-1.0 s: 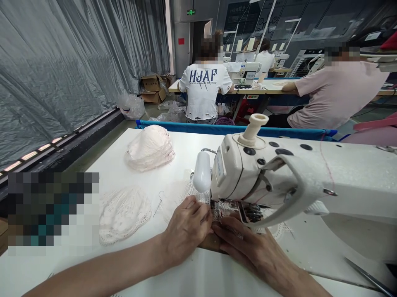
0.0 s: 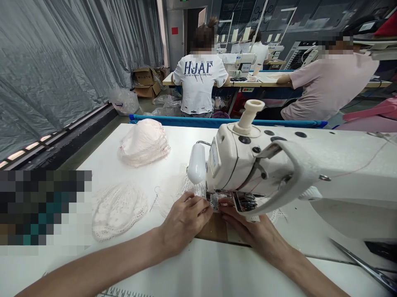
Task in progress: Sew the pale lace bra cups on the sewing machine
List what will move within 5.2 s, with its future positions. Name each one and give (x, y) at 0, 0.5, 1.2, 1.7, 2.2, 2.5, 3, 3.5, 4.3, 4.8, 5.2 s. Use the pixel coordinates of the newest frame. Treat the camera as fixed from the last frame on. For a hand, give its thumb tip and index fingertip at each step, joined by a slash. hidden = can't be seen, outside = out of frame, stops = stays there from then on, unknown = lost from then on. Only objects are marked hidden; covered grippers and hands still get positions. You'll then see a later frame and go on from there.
pale lace bra cup: (205, 196) (204, 194) (201, 191) (194, 199) (198, 197) (204, 191) stops
left hand: (205, 210)/(215, 210) (208, 211)/(213, 213) (206, 219)/(199, 221) (179, 233)/(176, 241) (188, 216)/(192, 223) (208, 210)/(208, 213) (204, 211)/(212, 211) (207, 212)/(211, 213) (207, 211)/(214, 212) (206, 212)/(214, 212) (208, 217)/(212, 213)
right hand: (230, 216)/(218, 208) (226, 218)/(216, 209) (220, 224)/(207, 211) (220, 224)/(207, 216) (222, 223)/(208, 215) (223, 222)/(210, 216) (227, 223)/(213, 219) (231, 217)/(218, 208) (226, 218)/(216, 209) stops

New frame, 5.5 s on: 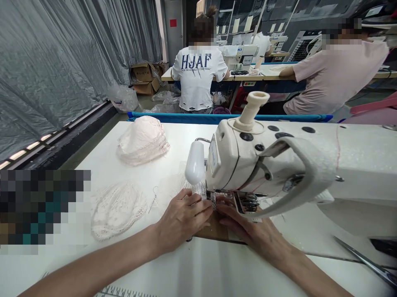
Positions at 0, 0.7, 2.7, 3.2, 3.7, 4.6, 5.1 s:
pale lace bra cup: (201, 191) (200, 190) hidden outside hidden outside outside
right hand: (225, 217)/(216, 207) (224, 217)/(217, 211) (236, 209)/(240, 213) outside unknown

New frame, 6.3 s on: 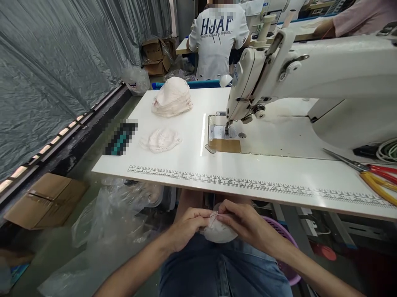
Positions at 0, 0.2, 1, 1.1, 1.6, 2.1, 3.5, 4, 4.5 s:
pale lace bra cup: (217, 229) (218, 230) (218, 229) (219, 231) (217, 231) (219, 235) (222, 235) (225, 239) (225, 244)
left hand: (216, 221)/(227, 221) (217, 222)/(225, 225) (219, 228)/(219, 229) (218, 228)/(218, 231) (216, 229)/(214, 230) (219, 234)/(217, 235) (222, 234)/(221, 233) (224, 237)/(221, 237) (220, 240)/(217, 239)
right hand: (219, 215)/(220, 219) (218, 216)/(220, 219) (229, 236)/(219, 209) (226, 242)/(214, 213) (223, 232)/(228, 238) (226, 236)/(229, 240) (223, 234)/(228, 239) (235, 241)/(234, 244) (242, 254)/(238, 254)

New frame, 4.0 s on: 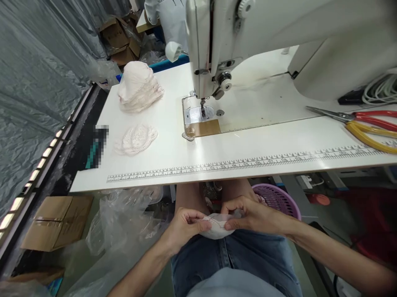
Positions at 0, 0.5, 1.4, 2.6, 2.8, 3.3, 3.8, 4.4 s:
pale lace bra cup: (216, 226) (217, 231) (213, 225) (211, 231) (210, 228) (215, 230) (213, 228) (218, 235)
left hand: (214, 225)/(214, 224) (211, 228)/(210, 226) (206, 218)/(204, 220) (205, 226)/(203, 226) (204, 223)/(202, 224) (203, 227)/(202, 228) (199, 227)/(198, 228) (213, 234)/(212, 233)
right hand: (224, 227)/(226, 228) (232, 239)/(230, 238) (227, 235)/(226, 230) (227, 227)/(229, 234) (225, 233)/(227, 232) (235, 229)/(232, 235) (237, 238)/(234, 237) (232, 239)/(233, 243)

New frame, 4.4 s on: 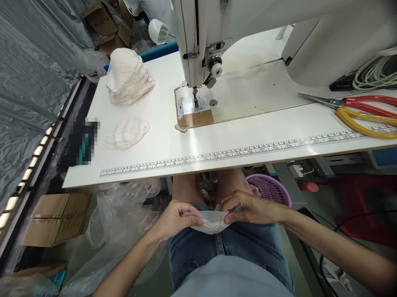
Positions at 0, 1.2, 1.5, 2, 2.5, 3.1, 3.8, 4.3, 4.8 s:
pale lace bra cup: (211, 222) (220, 218) (218, 217) (222, 217) (221, 218) (224, 219) (241, 217) (227, 212) (214, 222)
red and yellow scissors: (354, 110) (354, 110) (354, 110) (354, 110) (354, 110) (354, 110) (354, 110) (321, 159) (283, 216)
left hand: (206, 221)/(205, 220) (217, 220)/(216, 217) (219, 220)/(218, 213) (222, 213)/(221, 216) (225, 215)/(223, 214) (227, 212)/(224, 215) (247, 210)/(237, 213) (232, 205)/(226, 206) (218, 218)/(219, 216)
right hand: (224, 224)/(224, 228) (221, 223)/(225, 225) (218, 217)/(227, 221) (223, 213)/(230, 218) (221, 210)/(227, 214) (227, 207)/(228, 213) (260, 199)/(256, 203) unknown

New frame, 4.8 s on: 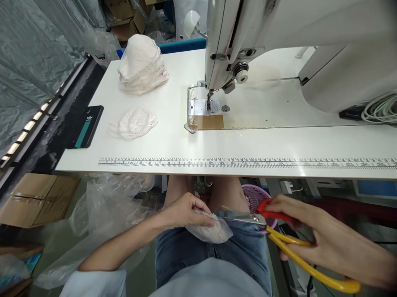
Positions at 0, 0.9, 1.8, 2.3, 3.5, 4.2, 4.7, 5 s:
red and yellow scissors: (279, 231) (236, 216) (257, 231) (255, 231) (255, 232) (254, 232) (252, 230) (249, 229)
right hand: (278, 245)/(265, 209) (223, 222)/(231, 213) (250, 243)/(249, 226) (245, 240)/(245, 224) (244, 237)/(249, 229) (244, 238)/(248, 228) (242, 238)/(249, 230) (240, 239)/(242, 224)

